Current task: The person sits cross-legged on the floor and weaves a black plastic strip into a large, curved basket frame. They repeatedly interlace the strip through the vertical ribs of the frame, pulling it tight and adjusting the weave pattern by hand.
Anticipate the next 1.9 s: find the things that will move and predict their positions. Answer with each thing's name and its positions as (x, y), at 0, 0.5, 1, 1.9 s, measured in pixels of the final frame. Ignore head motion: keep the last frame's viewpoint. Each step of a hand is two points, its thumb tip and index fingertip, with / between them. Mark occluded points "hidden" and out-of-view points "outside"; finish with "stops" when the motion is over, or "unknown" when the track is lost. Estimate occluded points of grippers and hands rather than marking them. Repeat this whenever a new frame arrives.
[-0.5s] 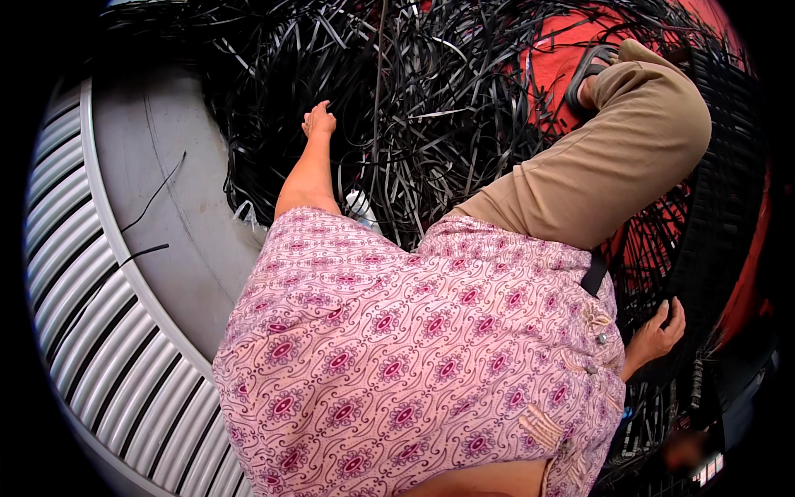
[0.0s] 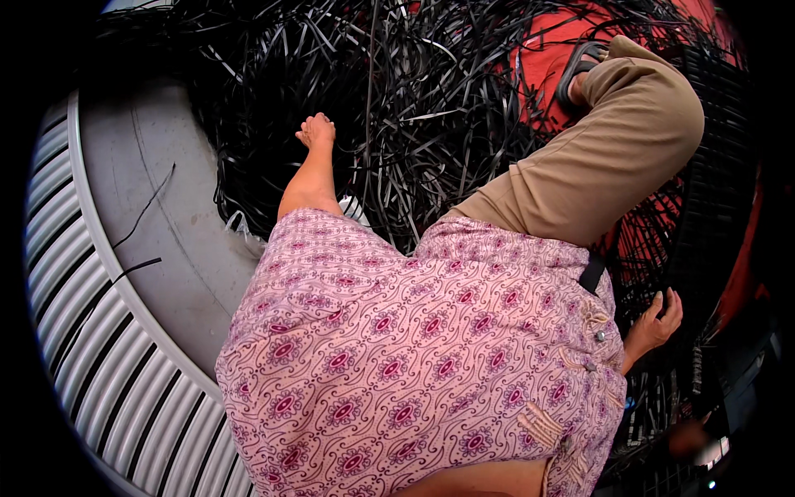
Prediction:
black plastic strip: hidden hidden (486, 37) (702, 308)
left hand: (328, 122)/(324, 120) (308, 117)/(309, 119) (495, 80)/(503, 87) (647, 289)/(630, 291)
right hand: (663, 294)/(671, 291) (663, 291)/(670, 289) (667, 262)/(663, 235) (732, 321)/(740, 301)

